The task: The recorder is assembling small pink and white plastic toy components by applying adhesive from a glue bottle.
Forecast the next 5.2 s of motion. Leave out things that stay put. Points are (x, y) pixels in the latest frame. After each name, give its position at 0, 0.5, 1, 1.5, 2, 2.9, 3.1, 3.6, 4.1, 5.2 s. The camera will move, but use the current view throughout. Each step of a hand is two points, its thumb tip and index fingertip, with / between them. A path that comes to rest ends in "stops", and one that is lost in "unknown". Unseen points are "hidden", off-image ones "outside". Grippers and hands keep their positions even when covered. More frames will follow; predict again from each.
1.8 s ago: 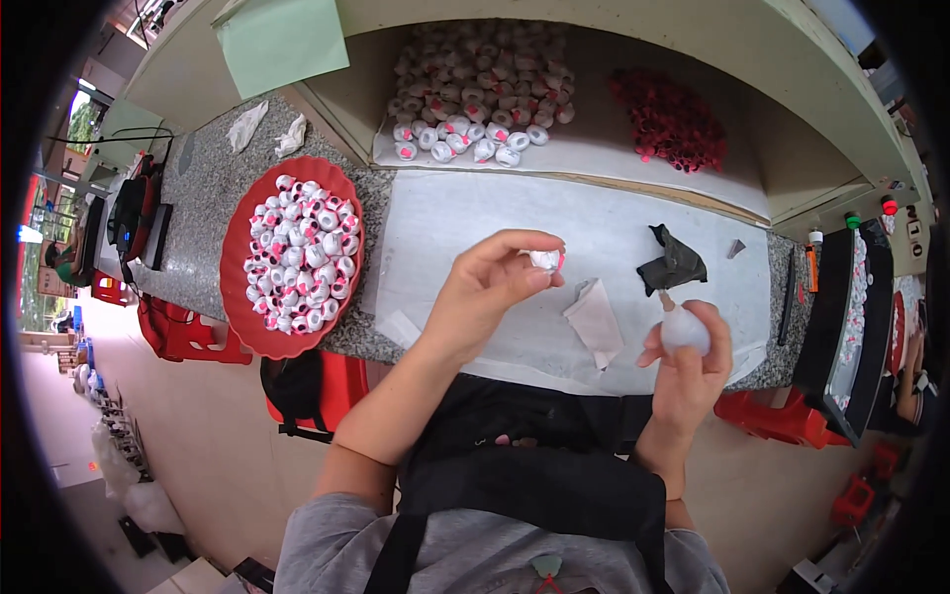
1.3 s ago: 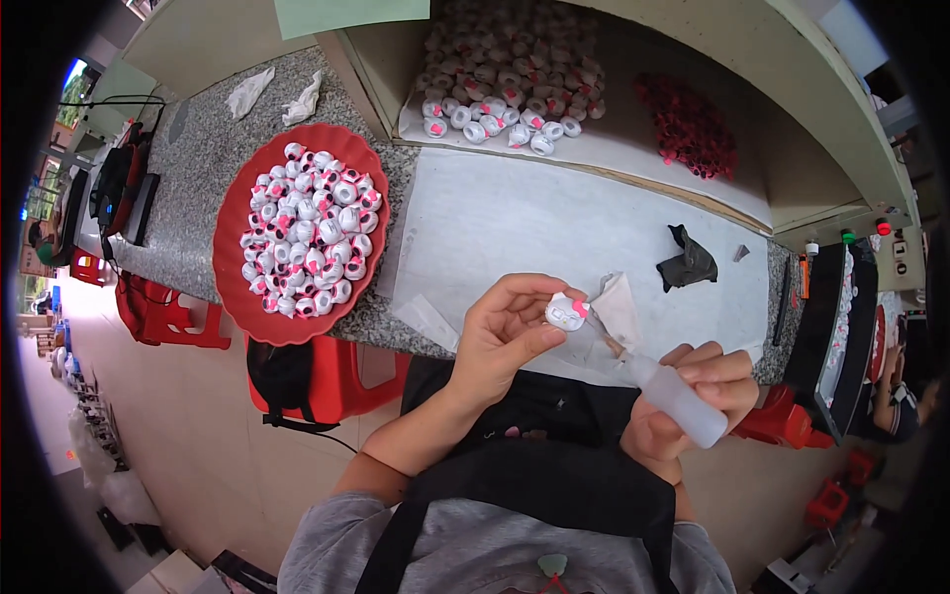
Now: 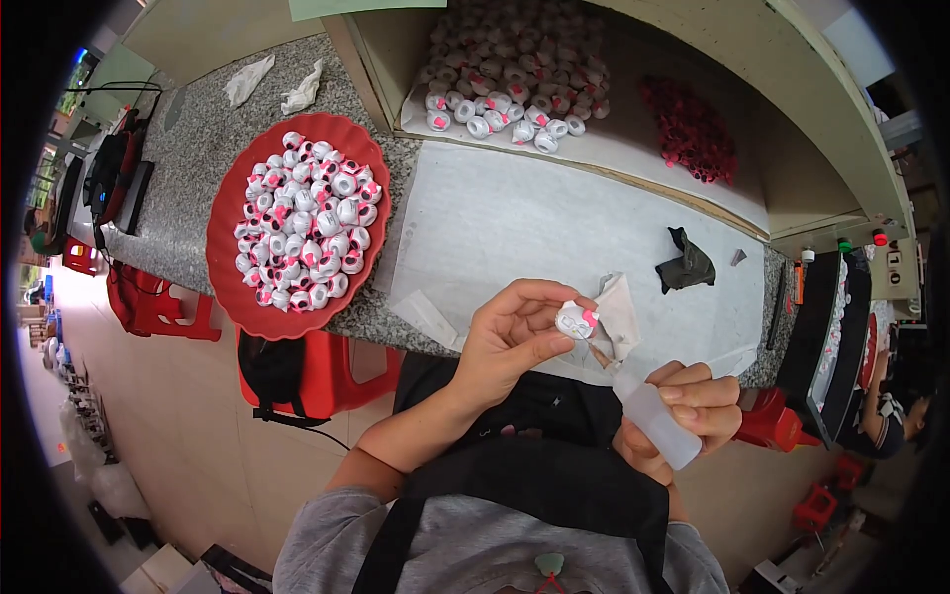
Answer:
translucent glue bottle: (655, 419) (658, 417) (652, 415) (703, 270) (670, 149) (666, 342) (654, 338) (645, 339) (639, 349) (642, 348)
white and pink toy head: (576, 319) (577, 324) (576, 321) (490, 264) (502, 260) (568, 303) (577, 311) (580, 320) (587, 334) (592, 331)
small pink and black plastic piece: hidden hidden hidden hidden hidden (607, 333) (589, 339) (583, 330) (591, 344) (596, 341)
left hand: (571, 343)/(571, 296) (573, 349)/(572, 301) (573, 346)/(575, 305) (494, 288)/(477, 245) (507, 283)/(491, 238) (566, 327)/(566, 282) (568, 329)/(576, 299) (577, 342)/(581, 305) (571, 354)/(583, 320) (575, 347)/(584, 314)
right hand: (623, 431)/(683, 414) (634, 425)/(684, 414) (630, 415)/(678, 411) (679, 275)/(710, 250) (671, 157)/(668, 139) (612, 338)/(625, 331) (602, 343)/(616, 332) (591, 337)/(608, 323) (578, 356)/(590, 312) (588, 348)/(594, 308)

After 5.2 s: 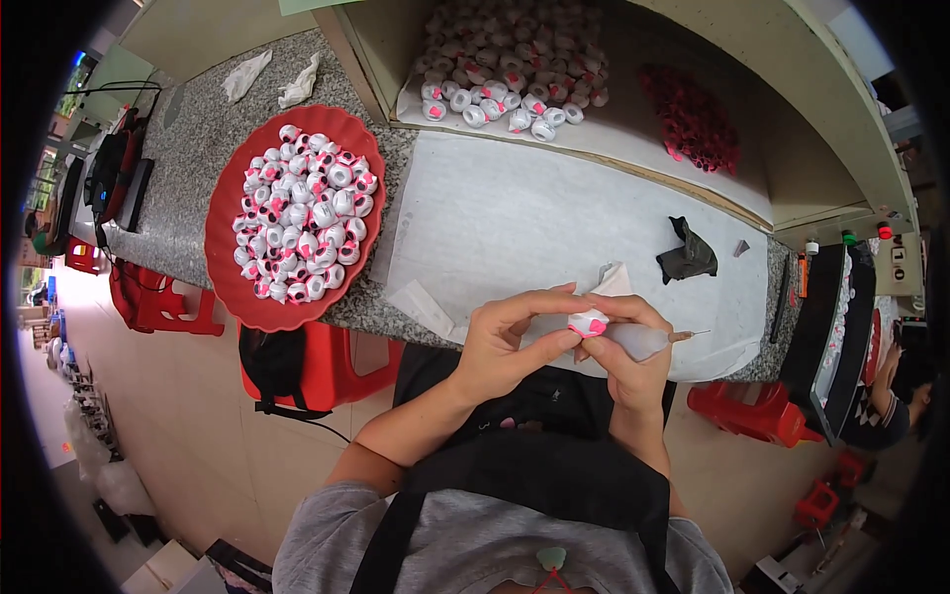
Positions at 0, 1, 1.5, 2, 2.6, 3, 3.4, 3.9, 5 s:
translucent glue bottle: (640, 340) (588, 335) (635, 320) (621, 314) (706, 326) (683, 380) (659, 399) stops
white and pink toy head: (588, 322) (490, 314) hidden hidden hidden hidden hidden hidden hidden
white and pink toy head: hidden hidden hidden hidden (559, 279) (565, 294) (572, 301) hidden (582, 313)
left hand: (571, 339)/(579, 305) (486, 343)/(486, 320) (590, 130)/(614, 109) (577, 101)/(592, 81) (550, 288)/(552, 255) (563, 319)/(563, 267) (569, 326)/(569, 273) unknown
right hand: (584, 339)/(590, 299) (542, 347)/(541, 290) (601, 327)/(629, 271) (607, 342)/(623, 289) (695, 334)/(716, 305) (658, 401)/(703, 364) (621, 426)/(679, 390) (600, 423)/(673, 401) (615, 414)/(676, 401)

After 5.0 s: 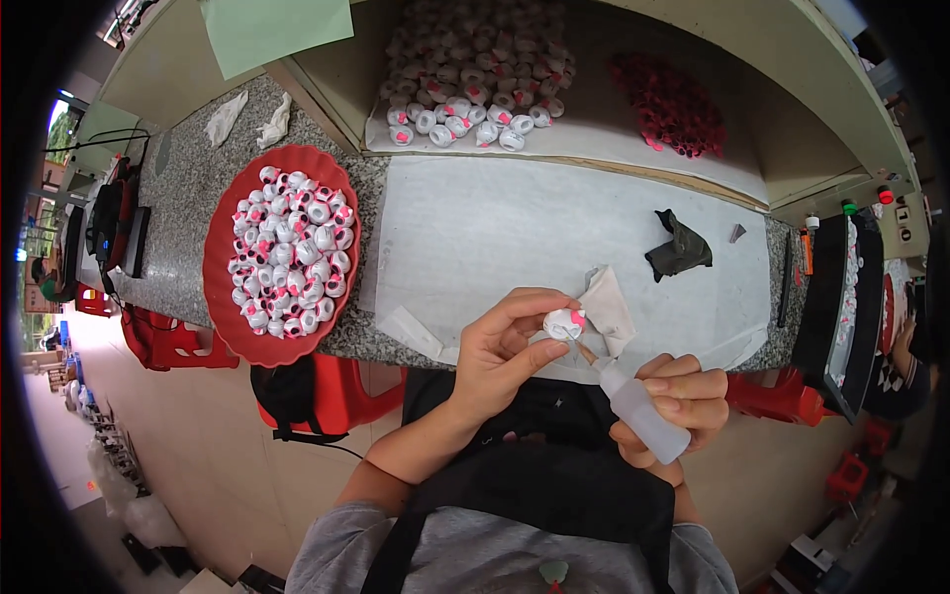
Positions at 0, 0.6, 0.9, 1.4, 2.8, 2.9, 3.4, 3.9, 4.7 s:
translucent glue bottle: (643, 411) (644, 401) (695, 228) (650, 100) (658, 345) (651, 343) (627, 350) (635, 356) (646, 343)
white and pink toy head: (564, 324) (559, 314) (477, 273) (487, 277) (588, 329) (585, 328) (579, 332) (585, 346) (603, 327)
left hand: (562, 348)/(561, 300) (561, 340)/(563, 296) (487, 302)/(468, 249) (493, 301)/(477, 250) (578, 348)/(588, 317) (578, 349)/(588, 316) (564, 351)/(576, 316) (573, 364)/(586, 332) (582, 340)/(600, 309)
right hand: (603, 424)/(662, 409) (598, 412)/(660, 393) (673, 241)/(693, 212) (650, 97)/(644, 82) (606, 345)/(614, 338) (601, 344)/(612, 336) (573, 360)/(578, 303) (583, 362)/(589, 320) (608, 337)/(606, 298)

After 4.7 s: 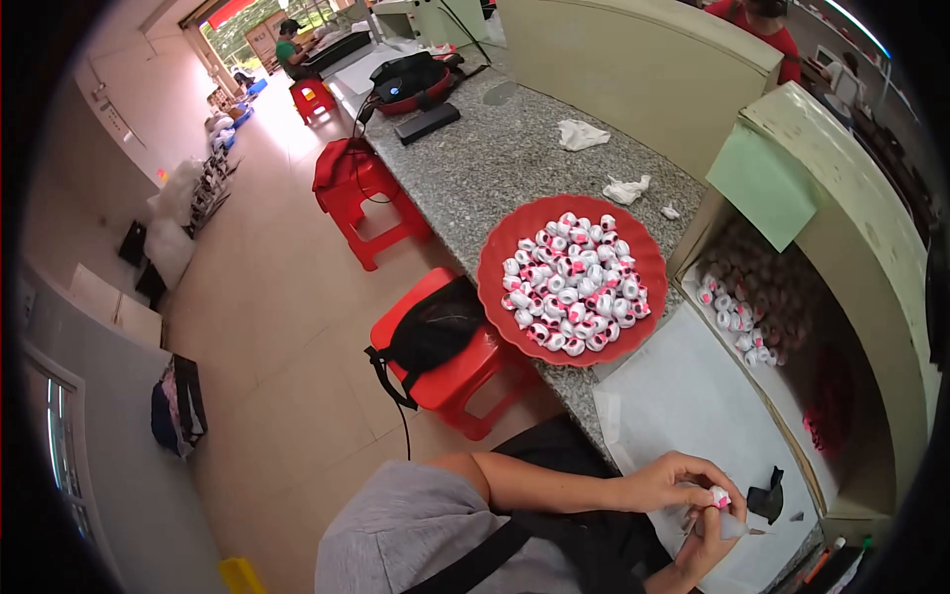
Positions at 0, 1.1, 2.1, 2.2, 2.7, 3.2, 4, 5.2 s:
translucent glue bottle: (724, 526) (709, 510) (719, 517) (720, 516) (711, 498) (727, 522) (764, 545) (725, 556)
white and pink toy head: (718, 497) (698, 477) (703, 491) (707, 492) hidden hidden hidden hidden
left hand: (713, 494)/(732, 484) (685, 478)/(699, 462) (692, 492)/(709, 481) (695, 493)/(712, 484) (569, 320)/(581, 298) (776, 354)/(783, 339) (701, 473)/(715, 450) (698, 489)/(720, 460)
right hand: (711, 507)/(725, 484) (697, 497)/(708, 474) (694, 501)/(710, 482) (699, 503)/(715, 484) (689, 486)/(726, 448) (717, 527)/(735, 511) (758, 551)/(781, 541) (702, 557)/(738, 560)

